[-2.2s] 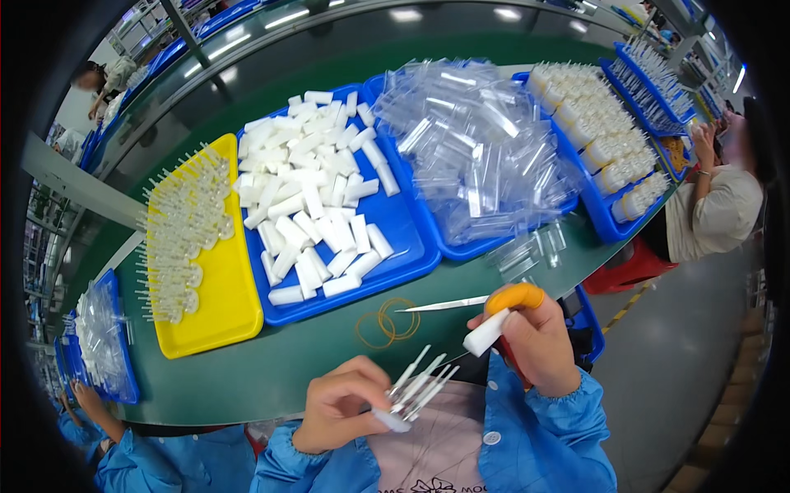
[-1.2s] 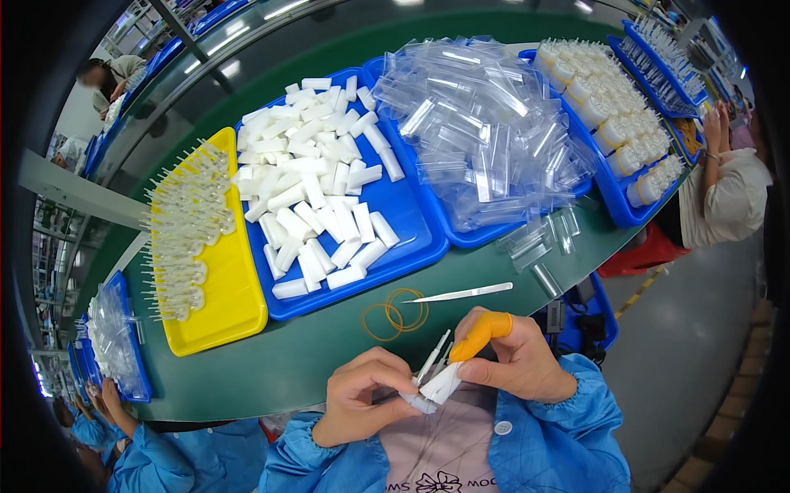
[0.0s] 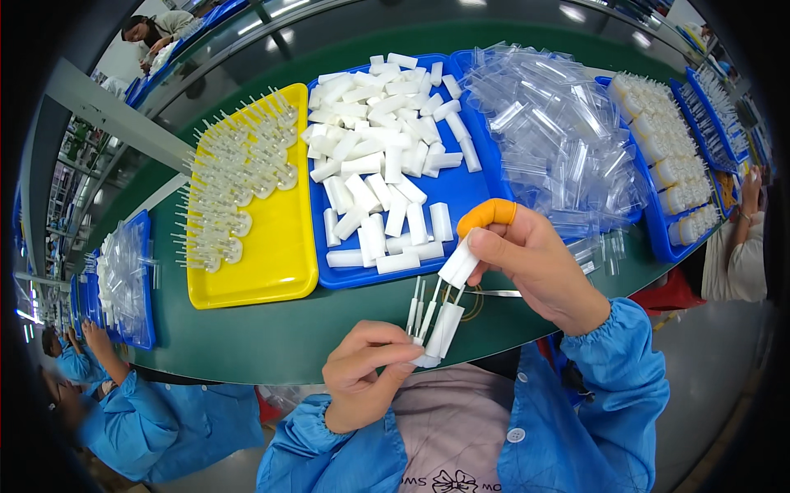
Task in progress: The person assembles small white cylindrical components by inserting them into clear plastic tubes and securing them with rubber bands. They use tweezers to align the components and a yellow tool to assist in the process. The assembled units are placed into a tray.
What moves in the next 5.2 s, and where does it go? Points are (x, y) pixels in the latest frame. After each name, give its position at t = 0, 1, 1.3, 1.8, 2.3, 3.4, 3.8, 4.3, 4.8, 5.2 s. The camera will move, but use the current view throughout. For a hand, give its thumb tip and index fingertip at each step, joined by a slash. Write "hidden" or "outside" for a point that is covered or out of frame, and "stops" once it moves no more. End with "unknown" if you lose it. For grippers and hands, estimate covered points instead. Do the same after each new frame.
white round base with prongs: (428, 339) (449, 347) (419, 325) (431, 346) (448, 347) (460, 341) (453, 337) (458, 344) (457, 346) (448, 344)
white cylindrical piece: (444, 330) (468, 348) (431, 325) (441, 343) (458, 350) (471, 344) (463, 340) (470, 347) (470, 349) hidden
white cylindrical piece: (460, 263) (453, 332) (422, 311) hidden hidden hidden hidden hidden hidden hidden
white cylindrical piece: (441, 222) (441, 222) (443, 219) (491, 238) (481, 259) (484, 277) (477, 293) (482, 298) (485, 301) (454, 341)
left hand: (414, 360)/(417, 345) (424, 360)/(421, 337) (403, 344)/(403, 326) (417, 366)/(419, 359) (428, 379)/(438, 370) (435, 377)/(456, 366) (428, 377)/(453, 367) (440, 374)/(443, 359) (438, 377)/(438, 364) (435, 369)/(428, 354)
right hand: (471, 238)/(459, 231) (457, 290)/(451, 271) (440, 226)/(444, 208) (482, 230)/(462, 205) (478, 261)/(468, 229) (474, 254)/(472, 264) (490, 269)/(473, 263) (489, 278)/(481, 264) (493, 276)/(485, 265) (457, 335)/(456, 312)

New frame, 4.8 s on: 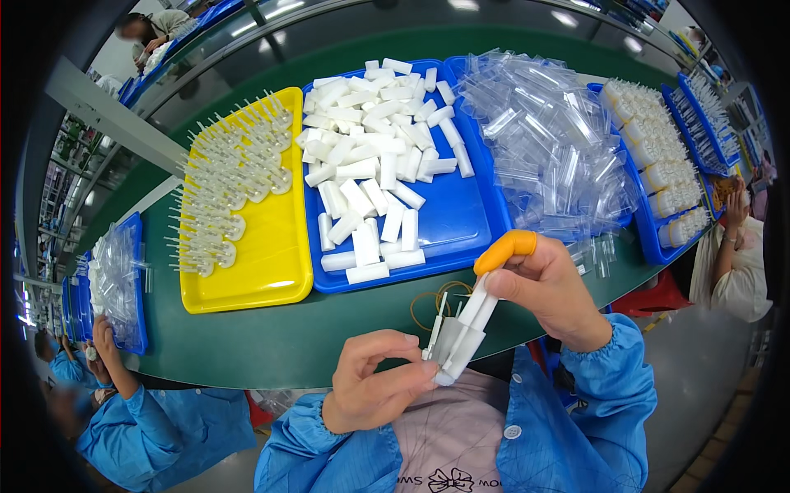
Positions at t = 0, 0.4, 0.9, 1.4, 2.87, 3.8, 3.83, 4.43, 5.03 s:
white round base with prongs: (452, 349) (443, 347) (347, 322) (338, 315) (395, 335) (410, 296) (410, 295) (413, 282) (411, 287)
white cylindrical piece: (478, 304) (446, 344) hidden hidden hidden hidden hidden hidden hidden
left hand: (433, 379)/(433, 367) (430, 371)/(424, 357) (333, 350)/(313, 324) (320, 339)/(311, 326) (383, 364)/(381, 361) (405, 335)/(370, 304) (406, 334)/(371, 305) (407, 321)/(378, 297) (403, 331)/(373, 293)
right hand: (487, 280)/(479, 269) (452, 338)/(450, 316) (397, 285)/(393, 255) (394, 288)/(388, 252) (398, 304)/(416, 293) (427, 244)/(425, 275) (428, 243)/(426, 274) (437, 232)/(430, 264) (437, 233)/(429, 264)

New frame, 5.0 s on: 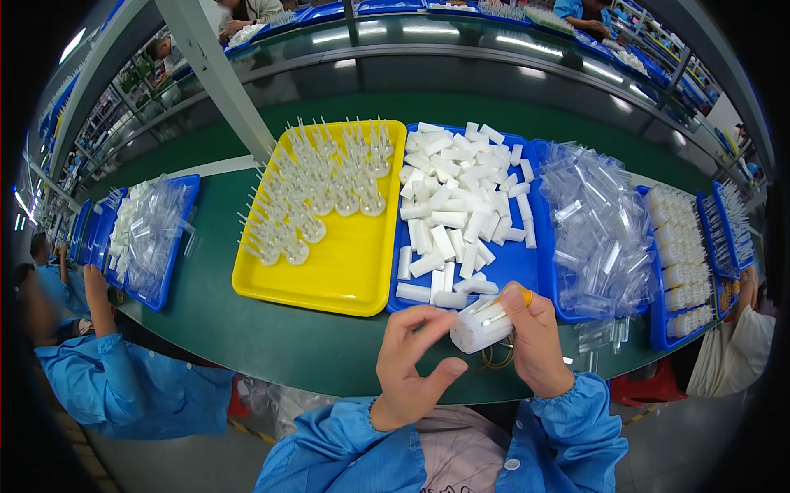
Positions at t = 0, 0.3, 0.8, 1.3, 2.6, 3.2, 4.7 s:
white round base with prongs: (481, 325) (480, 334) (420, 317) (441, 324) (476, 350) (480, 350) (439, 335)
white cylindrical piece: (492, 298) (492, 298) (492, 298) (492, 298) (516, 301) (510, 320) hidden
left hand: (469, 359)/(453, 323) (469, 352)/(464, 317) (409, 340)/(395, 322) (427, 348)/(427, 336) (445, 381)/(475, 369) (451, 383)/(479, 372) (415, 323)/(436, 306)
right hand: (511, 287)/(496, 311) (505, 296)/(493, 321) (509, 298)/(512, 287) (501, 310)/(501, 283) (525, 278)/(509, 267) (513, 303)/(507, 292) (593, 379)/(604, 370)

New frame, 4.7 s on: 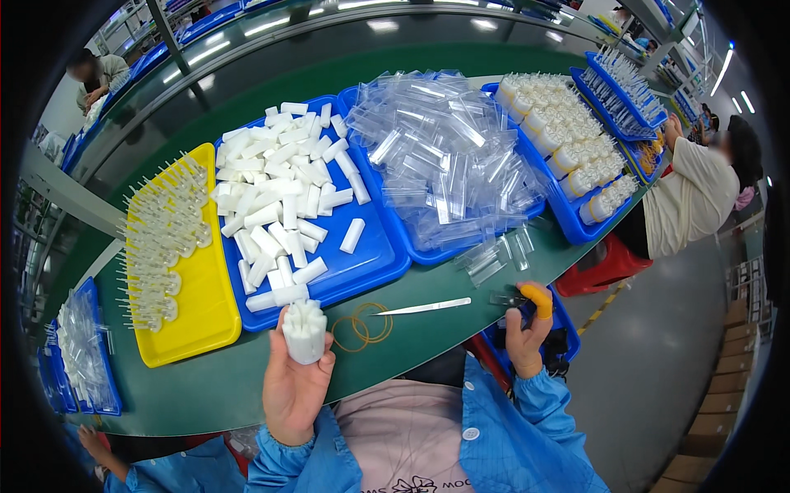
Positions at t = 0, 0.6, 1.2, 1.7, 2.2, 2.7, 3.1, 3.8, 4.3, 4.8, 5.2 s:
white round base with prongs: (304, 333) (322, 334) (365, 349) (365, 353) (360, 356) (375, 341) (388, 352) (345, 324) (374, 331) (402, 341) (406, 342)
clear plastic tube: (509, 299) (530, 288) (419, 331) (410, 349) (398, 358) (394, 348) (399, 362) hidden hidden hidden hidden
clear plastic tube: hidden hidden hidden hidden hidden hidden hidden (485, 270) (494, 306) (443, 328) (436, 331)
left hand: (270, 333)/(291, 306) (285, 334)/(303, 304) (380, 372)/(354, 323) (380, 374)/(363, 337) (379, 372)/(365, 338) (357, 365)/(345, 324) (374, 378)/(360, 338) (322, 351)/(318, 318) (359, 363)/(342, 325) (394, 376)/(370, 345) (398, 377)/(378, 344)
right hand: (512, 305)/(521, 291) (544, 288)/(540, 276) (435, 337)/(445, 305) (415, 360)/(432, 320) (401, 378)/(422, 339) (428, 330)/(437, 299) (409, 365)/(423, 330) (501, 290)/(494, 279) (498, 317)/(496, 293) (480, 296)/(466, 295) (461, 302)/(452, 302)

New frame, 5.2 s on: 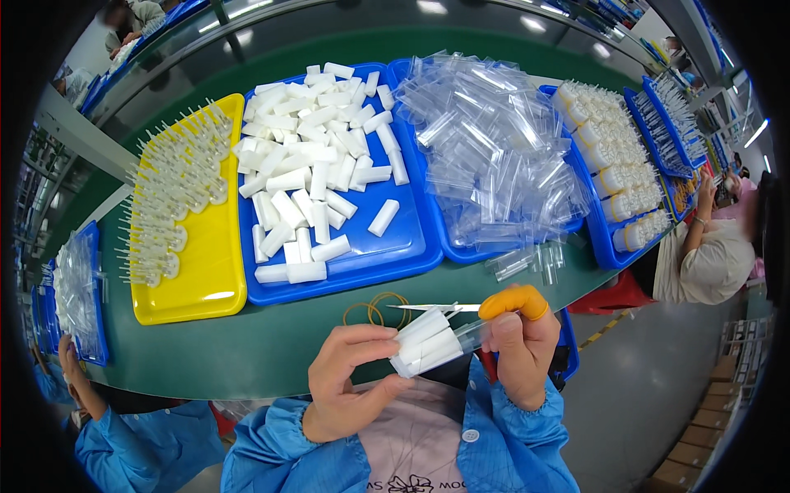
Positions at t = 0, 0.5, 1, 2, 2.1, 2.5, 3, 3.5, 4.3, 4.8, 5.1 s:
white round base with prongs: (426, 345) (433, 341) (422, 327) (420, 342) (418, 340) (396, 331) (395, 333) (426, 346) (441, 355) (428, 333) (425, 340)
clear plastic tube: (462, 340) (453, 343) (450, 339) (431, 357) (428, 355) (407, 348) (406, 350) hidden hidden hidden hidden
clear plastic tube: hidden hidden hidden hidden hidden (514, 276) (518, 290) (486, 330) (486, 355) (468, 344) (461, 359)
left hand: (410, 379)/(397, 343) (415, 374)/(434, 336) (403, 361)/(393, 319) (397, 370)/(388, 327) (394, 366)/(386, 325) (366, 352)/(366, 317) (364, 355)/(364, 322) (414, 384)/(404, 329) (427, 394)/(443, 354) (411, 369)/(403, 325) (401, 371)/(394, 326)
right hand: (494, 314)/(483, 311) (479, 319)/(482, 312) (478, 334)/(480, 312) (459, 360)/(465, 334) (462, 353)/(466, 327) (516, 298)/(519, 282) (521, 321)/(527, 295) (502, 340)/(514, 300) (497, 368)/(507, 322) (496, 352)/(502, 321) (486, 365)/(496, 347)

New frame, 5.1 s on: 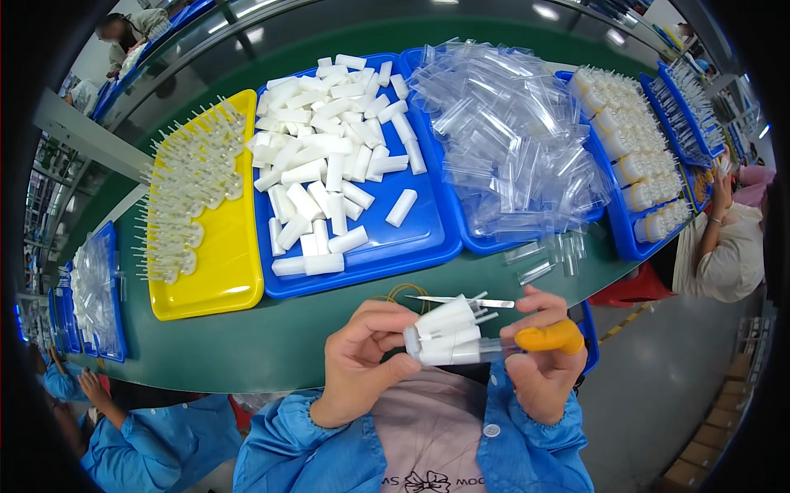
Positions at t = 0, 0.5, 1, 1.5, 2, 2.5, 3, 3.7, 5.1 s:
white round base with prongs: (443, 333) (446, 355) (436, 328) (432, 321) (428, 315) (453, 342) (459, 347) (421, 352) (399, 330)
clear plastic tube: (479, 352) (459, 372) (452, 347) hidden hidden hidden hidden hidden hidden
clear plastic tube: (535, 272) (535, 272) (535, 272) (531, 278) (550, 294) (509, 328) (502, 347) (453, 369) hidden
clear plastic tube: hidden hidden hidden hidden hidden (523, 253) (523, 253) (523, 253) (535, 314)
left hand: (417, 364)/(412, 318) (425, 392)/(417, 344) (421, 366)/(406, 317) (417, 360)/(406, 311) (413, 351)/(399, 291) (440, 377)/(439, 330) (440, 386)/(455, 352) (412, 389)/(391, 332) (383, 357)/(360, 300)
right hand: (504, 358)/(514, 340) (477, 383)/(487, 366) (481, 368)/(516, 287) (529, 320)/(533, 287) (543, 299)/(557, 267) (526, 342)/(541, 297) (524, 358)/(528, 324) (483, 382)/(490, 363) (522, 317)/(532, 286)

